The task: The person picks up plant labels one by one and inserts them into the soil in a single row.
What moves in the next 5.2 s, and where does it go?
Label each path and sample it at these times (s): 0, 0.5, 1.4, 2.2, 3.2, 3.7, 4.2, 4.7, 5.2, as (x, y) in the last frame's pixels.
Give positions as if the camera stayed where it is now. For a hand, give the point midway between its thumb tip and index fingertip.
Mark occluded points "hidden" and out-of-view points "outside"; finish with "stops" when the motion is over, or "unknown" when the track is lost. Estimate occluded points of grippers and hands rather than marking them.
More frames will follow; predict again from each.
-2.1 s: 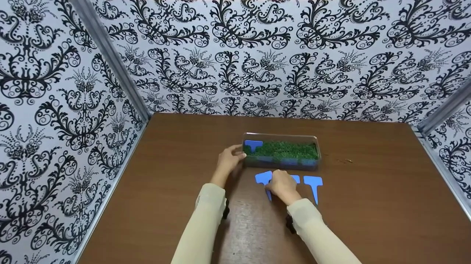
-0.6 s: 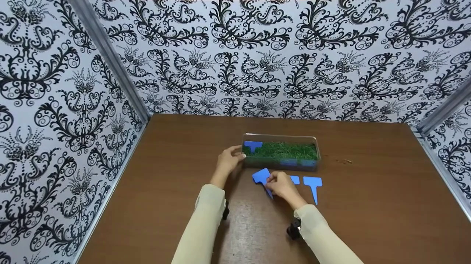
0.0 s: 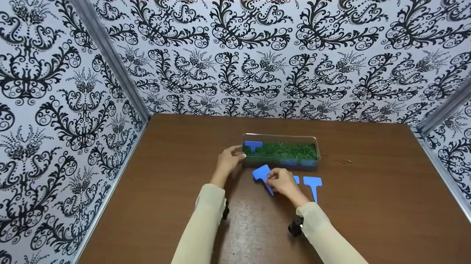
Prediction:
blue T-shaped plant label: (263, 175) (263, 173) (264, 170) (268, 166) (271, 163) (272, 160) (271, 158) (271, 157) (273, 154)
right hand: (269, 182) (269, 179) (269, 177) (273, 173) (276, 171) (278, 169) (276, 168) (276, 166) (278, 162)

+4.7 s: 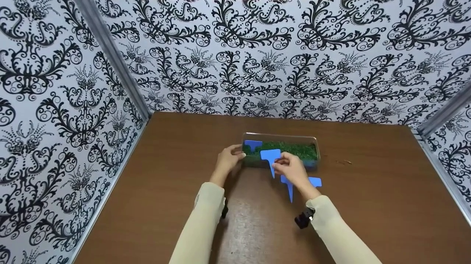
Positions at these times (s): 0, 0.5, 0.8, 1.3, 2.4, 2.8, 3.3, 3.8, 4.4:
blue T-shaped plant label: (271, 157) (273, 154) (274, 151) (276, 150) (277, 144) stops
right hand: (275, 166) (278, 162) (279, 160) (280, 157) (282, 151) (282, 150) (280, 149) (278, 146) (277, 144)

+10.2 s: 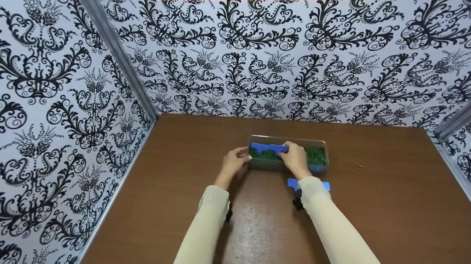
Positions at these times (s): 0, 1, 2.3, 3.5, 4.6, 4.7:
right hand: (282, 153) (285, 150) (289, 151) (298, 152) (303, 156) (303, 156)

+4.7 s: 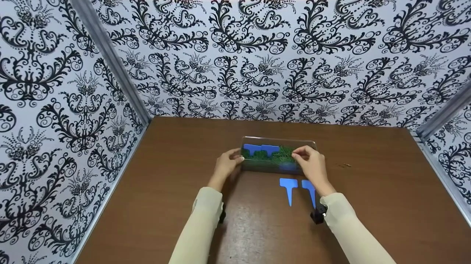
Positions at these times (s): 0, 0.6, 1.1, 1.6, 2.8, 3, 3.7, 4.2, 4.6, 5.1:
right hand: (294, 155) (296, 157) (299, 158) (299, 160) (301, 163) (301, 164) (303, 167) (304, 169) stops

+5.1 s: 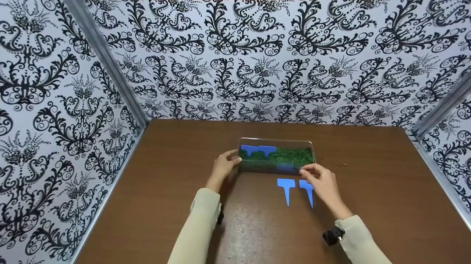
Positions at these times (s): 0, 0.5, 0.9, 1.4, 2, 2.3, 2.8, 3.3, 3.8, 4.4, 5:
right hand: (302, 171) (302, 174) (302, 175) (302, 178) (301, 180) (300, 181) (298, 184) (298, 186) (297, 188) stops

